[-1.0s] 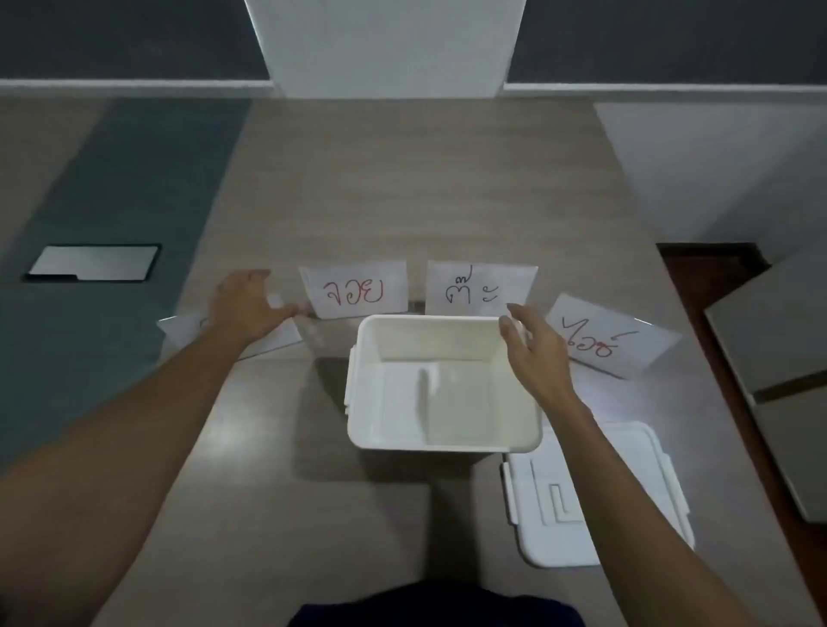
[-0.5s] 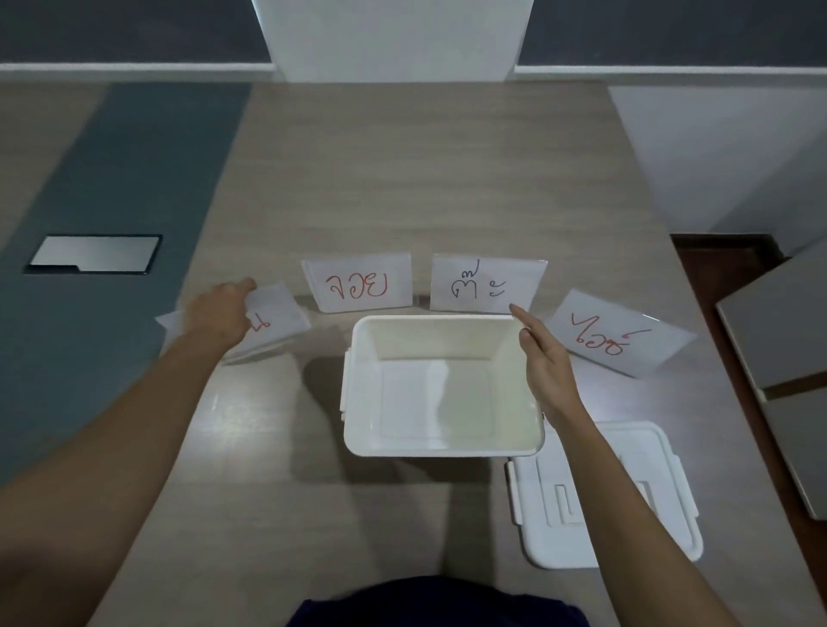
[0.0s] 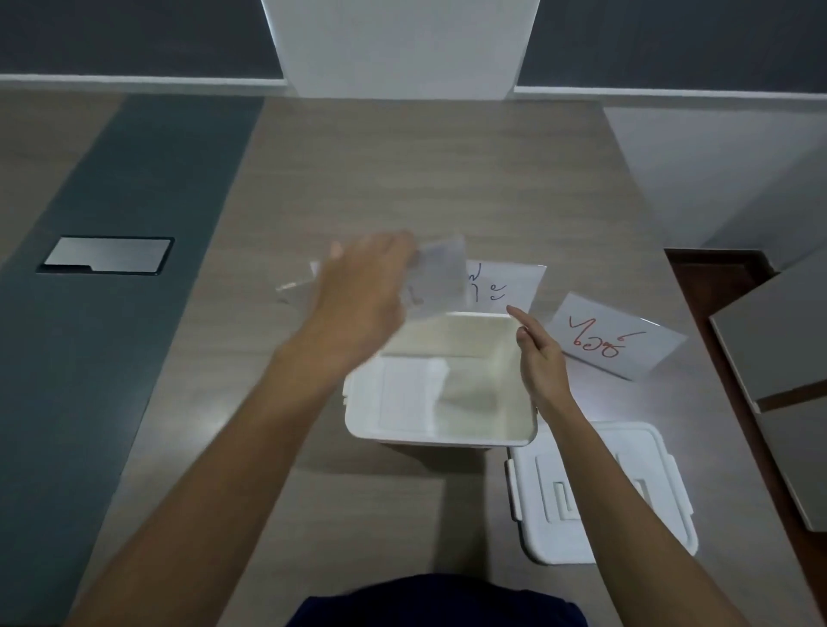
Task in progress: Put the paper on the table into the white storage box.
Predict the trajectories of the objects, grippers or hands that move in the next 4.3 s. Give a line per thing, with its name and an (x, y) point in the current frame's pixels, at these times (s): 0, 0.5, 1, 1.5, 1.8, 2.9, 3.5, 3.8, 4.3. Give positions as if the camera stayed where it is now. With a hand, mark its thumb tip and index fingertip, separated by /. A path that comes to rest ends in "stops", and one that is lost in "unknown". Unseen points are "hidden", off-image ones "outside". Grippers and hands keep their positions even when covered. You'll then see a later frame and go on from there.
white name card with red writing จอย: (318, 269) (318, 269) (318, 269) (372, 255) (438, 261) hidden hidden hidden hidden
white name card with blue writing: (491, 287) (491, 287) (491, 287) (491, 287) (491, 287) (491, 287) (455, 252) (433, 341) (430, 424)
left hand: (383, 282)/(403, 252) (479, 409)/(449, 432) (436, 277)/(431, 262) (359, 245)/(357, 242) (407, 260)/(410, 259) (370, 333)/(356, 306) (359, 337)/(362, 308) stops
right hand: (521, 332)/(506, 309) (522, 331)/(507, 310) (520, 333)/(504, 309) (521, 331)/(505, 309) (519, 332)/(504, 311) (505, 283)/(511, 261) (482, 251)/(480, 240) (464, 336)/(459, 326) (434, 394)/(441, 413)

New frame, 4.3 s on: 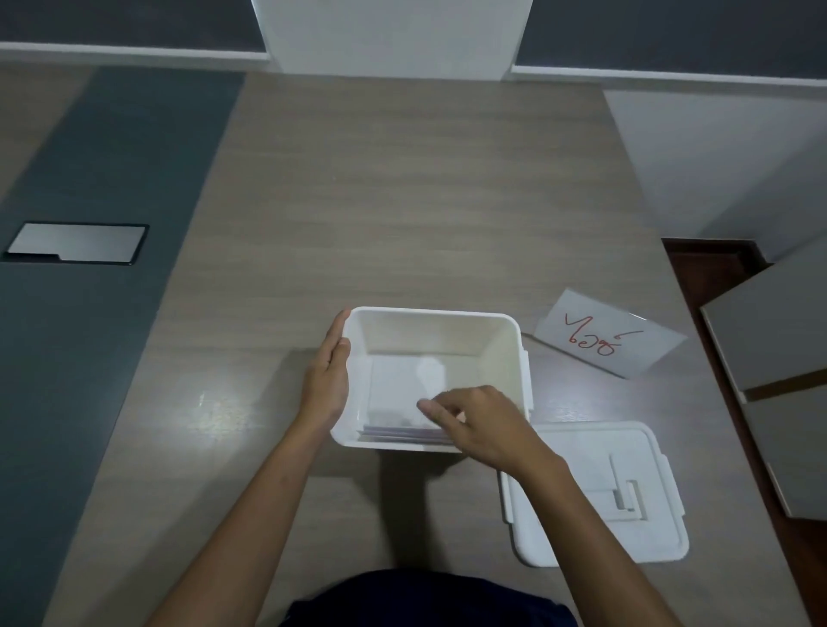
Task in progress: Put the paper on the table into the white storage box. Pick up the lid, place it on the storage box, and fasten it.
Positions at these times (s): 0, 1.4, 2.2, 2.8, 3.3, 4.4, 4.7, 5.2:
white name card with red writing ไอซ์: (607, 334) (409, 418) hidden hidden hidden hidden hidden hidden
white plastic lid: (593, 493) (593, 493) (593, 493) (593, 493) (590, 500) (462, 349) (444, 351) (437, 331)
white plastic storage box: (430, 379) (437, 370) (432, 358) (434, 354) (434, 354) (451, 369) (440, 367) (434, 349)
left hand: (344, 340)/(350, 309) (351, 330)/(355, 300) (353, 319)/(356, 291) (531, 403)/(531, 372) (541, 504)/(512, 476) (416, 347)/(356, 310) (398, 349)/(349, 322) (391, 329)/(343, 328)
right hand: (424, 400)/(432, 417) (399, 400)/(410, 414) (477, 366)/(474, 355) (627, 430)/(647, 415) (644, 488)/(684, 480) (534, 336)/(558, 336) (506, 337)/(535, 335) (504, 313)/(528, 324)

